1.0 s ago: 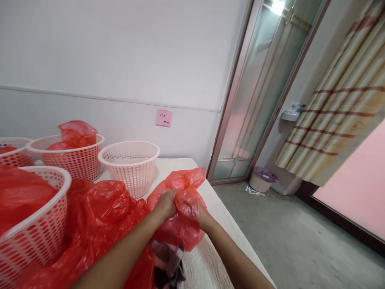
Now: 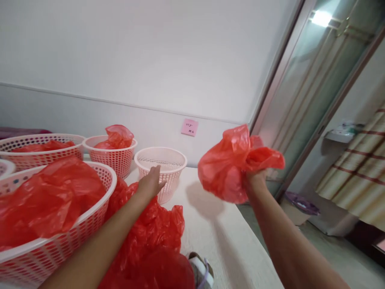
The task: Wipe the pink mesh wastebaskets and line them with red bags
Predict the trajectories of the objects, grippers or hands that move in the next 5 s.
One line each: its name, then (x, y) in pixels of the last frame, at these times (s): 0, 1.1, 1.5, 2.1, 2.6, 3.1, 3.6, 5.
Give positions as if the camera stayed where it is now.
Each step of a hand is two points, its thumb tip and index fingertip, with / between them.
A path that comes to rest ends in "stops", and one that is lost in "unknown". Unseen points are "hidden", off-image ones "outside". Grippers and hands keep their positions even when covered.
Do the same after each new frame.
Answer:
small filled red plastic bag: (235, 165) (132, 155) stops
small pink mesh wastebasket: (161, 172) (158, 175) (151, 173) (134, 172) stops
pile of empty red plastic bags: (147, 241) (147, 241) (144, 238) (143, 246) (135, 267) stops
left hand: (164, 178)/(161, 169) (159, 183)/(159, 173) (143, 247)/(140, 220) (141, 238)/(136, 221) (65, 255)/(92, 280) unknown
right hand: (248, 146)/(250, 151) (175, 161)/(182, 154) (168, 163)/(172, 163) (165, 172)/(166, 173) (181, 235)/(156, 267) unknown

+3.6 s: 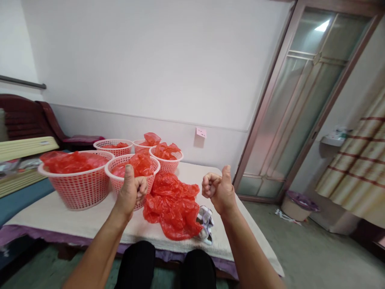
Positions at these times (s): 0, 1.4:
left hand: (128, 164)/(141, 192) (166, 241)/(170, 240)
right hand: (228, 164)/(206, 184) (187, 240)/(182, 241)

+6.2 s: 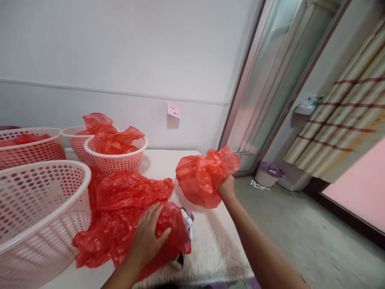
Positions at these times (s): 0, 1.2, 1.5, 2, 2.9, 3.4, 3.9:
large filled red plastic bag: (205, 177) (182, 153) stops
striped cleaning cloth: (185, 229) (185, 229) (183, 243) (196, 239) (143, 280) outside (145, 283)
pile of empty red plastic bags: (132, 217) (128, 213) (128, 218) (128, 216) (108, 231) stops
left hand: (165, 227)/(161, 207) (159, 243)/(158, 222) (160, 241)/(155, 223) (145, 229)/(146, 213) outside/(139, 272) outside outside
right hand: (209, 173)/(209, 175) (184, 177)/(186, 171) (177, 211)/(179, 204) (204, 229)/(202, 229) (155, 286)/(162, 256) outside outside/(136, 278)

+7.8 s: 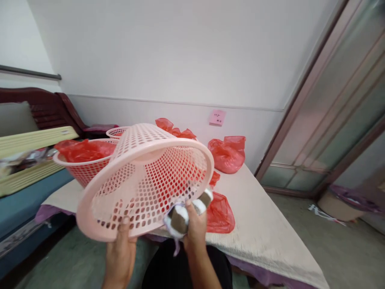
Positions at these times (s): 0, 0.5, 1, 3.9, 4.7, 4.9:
large pink mesh wastebasket: (146, 181) (151, 174) (175, 200) (159, 222) (157, 217) (158, 212)
striped cleaning cloth: (186, 214) (156, 237) (142, 242) (145, 201) (130, 227) (153, 228)
left hand: (128, 212)/(122, 199) (143, 217)/(138, 207) (135, 233)/(129, 215) (126, 224)/(127, 219) (120, 220)/(119, 214) (123, 214)/(123, 206)
right hand: (186, 200)/(190, 197) (149, 222)/(148, 219) (139, 232)/(138, 219) (146, 199)/(145, 192) (139, 237)/(132, 231) (148, 249)/(151, 250)

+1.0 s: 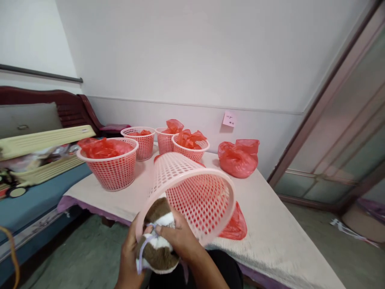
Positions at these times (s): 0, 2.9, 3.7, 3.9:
large pink mesh wastebasket: (188, 201) (173, 221) (170, 215) (171, 211)
striped cleaning cloth: (159, 238) (156, 199) (144, 223) (165, 226)
left hand: (150, 229)/(144, 212) (143, 220)/(142, 215) (136, 216)/(135, 209) (139, 210)/(138, 203)
right hand: (156, 229)/(154, 216) (157, 198)/(156, 190) (152, 234)/(146, 227) (161, 247)/(163, 247)

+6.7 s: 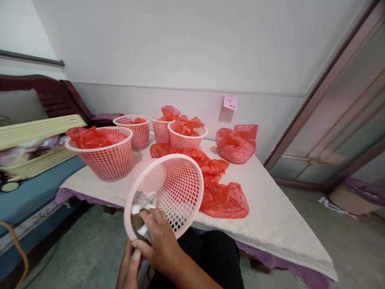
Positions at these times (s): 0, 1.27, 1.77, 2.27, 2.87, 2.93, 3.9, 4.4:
large pink mesh wastebasket: (165, 197) (161, 206) (156, 203) (155, 194) (164, 215) (165, 217) (178, 220) hidden
striped cleaning cloth: (143, 212) (167, 223) (161, 223) (140, 214) (171, 189) (169, 188) (170, 212) (145, 212)
left hand: (139, 246)/(146, 234) (123, 208)/(122, 199) (127, 197)/(122, 186) (140, 242)/(139, 238) (136, 234)/(125, 231) (135, 234)/(125, 230) (139, 226)/(130, 232) unknown
right hand: (133, 246)/(138, 213) (166, 260)/(168, 254) (159, 246)/(152, 234) (134, 239)/(133, 217) (174, 189)/(174, 181) (171, 189)/(171, 179) (175, 223)/(169, 220) (122, 256)/(139, 205)

